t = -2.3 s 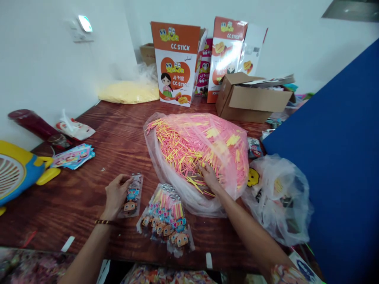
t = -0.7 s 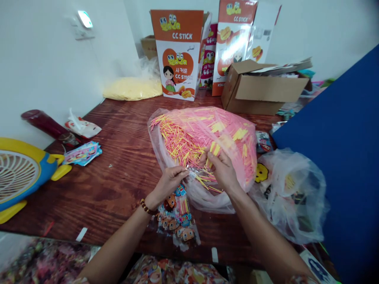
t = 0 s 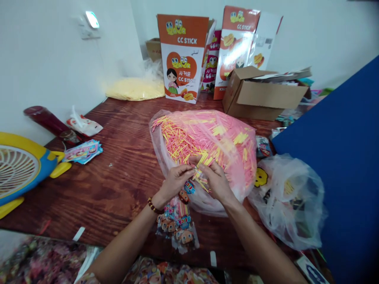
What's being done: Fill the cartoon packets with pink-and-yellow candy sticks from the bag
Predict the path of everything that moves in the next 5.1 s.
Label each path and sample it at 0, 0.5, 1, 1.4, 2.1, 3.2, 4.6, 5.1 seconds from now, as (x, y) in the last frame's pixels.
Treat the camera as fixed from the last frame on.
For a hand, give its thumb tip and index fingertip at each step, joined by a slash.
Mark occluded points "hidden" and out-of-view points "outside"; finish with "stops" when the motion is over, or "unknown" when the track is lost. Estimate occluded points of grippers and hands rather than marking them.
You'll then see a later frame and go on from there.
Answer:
cartoon packet with blue logo: (188, 187) (194, 180) (192, 166) (190, 170) (185, 181) (191, 192) hidden hidden
bunch of pink and yellow candy sticks: (204, 163) (202, 166) (193, 161) (191, 166) (186, 175) (190, 186) hidden hidden
left hand: (196, 171)/(196, 175) (201, 167)/(200, 167) (190, 158)/(193, 157) (189, 162)/(192, 159) (191, 179)/(185, 183) (184, 188)/(185, 186) (168, 162)/(170, 159) (146, 177)/(148, 174)
right hand: (201, 162)/(196, 158) (205, 157)/(198, 155) (240, 140)/(232, 141) (195, 165)/(199, 170) (190, 176)/(193, 178) (191, 186)/(194, 190) (215, 156)/(213, 157) (212, 157)/(210, 158)

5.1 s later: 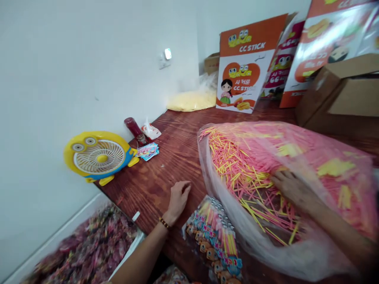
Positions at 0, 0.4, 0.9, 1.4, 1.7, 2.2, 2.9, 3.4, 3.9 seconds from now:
stack of filled cartoon packets: (214, 237) (214, 237) (215, 241) (209, 220) (206, 222) (197, 213) (191, 211) (194, 208) (155, 221)
left hand: (188, 187)/(191, 184) (189, 203)/(190, 198) (202, 217)/(201, 206) unknown
right hand: (272, 185)/(268, 186) (278, 200)/(270, 198) outside/(250, 275) (212, 244)/(216, 229) (208, 244)/(212, 226) (201, 233)/(200, 210) (202, 221)/(197, 204) (200, 219)/(195, 203) (157, 226)/(147, 213)

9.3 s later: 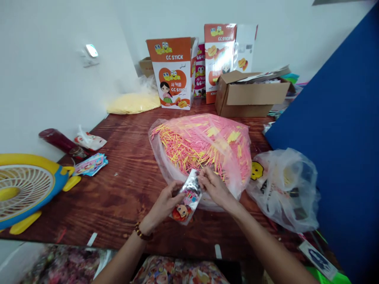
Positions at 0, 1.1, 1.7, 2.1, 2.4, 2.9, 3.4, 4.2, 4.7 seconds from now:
stack of empty cartoon girl packets: (188, 197) (148, 191) (144, 194) stops
clear cartoon girl packet: hidden hidden (160, 186) (170, 199) (178, 197) (180, 199) (181, 201) (176, 204) (175, 206)
left hand: (186, 193)/(187, 187) (152, 183)/(148, 183) (166, 179)/(163, 182) (179, 183)/(177, 189) (188, 183)/(186, 188) (189, 186)/(185, 194) (185, 189)/(183, 197) (179, 190)/(178, 199) (179, 191)/(178, 199)

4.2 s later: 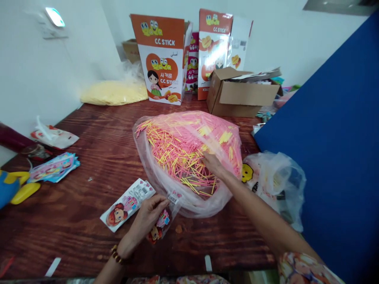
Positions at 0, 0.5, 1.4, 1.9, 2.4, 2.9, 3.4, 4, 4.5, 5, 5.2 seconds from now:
clear cartoon girl packet: (163, 217) (163, 218) (172, 198) (173, 194) (174, 195) (175, 190) (175, 188) (177, 188) (165, 194) (164, 205) (168, 198)
bunch of pink and yellow candy sticks: hidden (203, 166) (199, 163) (191, 166) (187, 169) (181, 171) (179, 176) (178, 179) (167, 184) (169, 194) (170, 193)
left hand: (168, 200)/(166, 210) (167, 201)/(166, 210) (174, 186)/(175, 191) (173, 184)/(176, 187) (174, 181)/(176, 183) (177, 174)/(178, 174) (175, 173)/(177, 172) (181, 184)/(181, 180) (169, 187)/(169, 186) (169, 199)/(170, 198) (169, 196)/(169, 187)
right hand: (202, 159)/(201, 161) (196, 168)/(197, 167) (196, 161)/(193, 161) (184, 166)/(177, 168) (180, 169)/(175, 167) (180, 165)/(174, 159) (185, 170)/(179, 165) (183, 171)/(183, 174) (177, 233)/(172, 239) (206, 178)/(202, 178) (207, 170)/(208, 171)

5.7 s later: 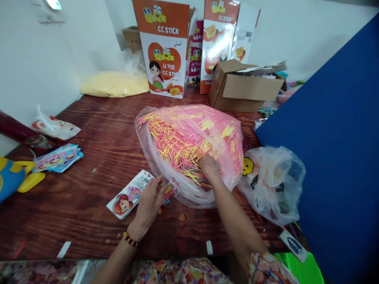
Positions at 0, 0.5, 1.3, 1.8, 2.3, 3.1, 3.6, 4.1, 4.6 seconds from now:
clear cartoon girl packet: (167, 193) (159, 202) stops
clear cartoon girl packet: hidden hidden hidden (133, 190) (143, 193) (164, 198) (169, 201) (173, 196) (174, 193)
left hand: (163, 186)/(164, 177) (140, 180)/(137, 175) (143, 178)/(140, 174) (140, 176)/(137, 172) unknown
right hand: (202, 161)/(203, 160) (206, 161)/(204, 162) (205, 155)/(203, 157) (201, 156)/(199, 155) (198, 162)/(198, 164) (190, 163)/(190, 163) (186, 171)/(188, 173) (199, 152)/(190, 153) (189, 162)/(185, 152)

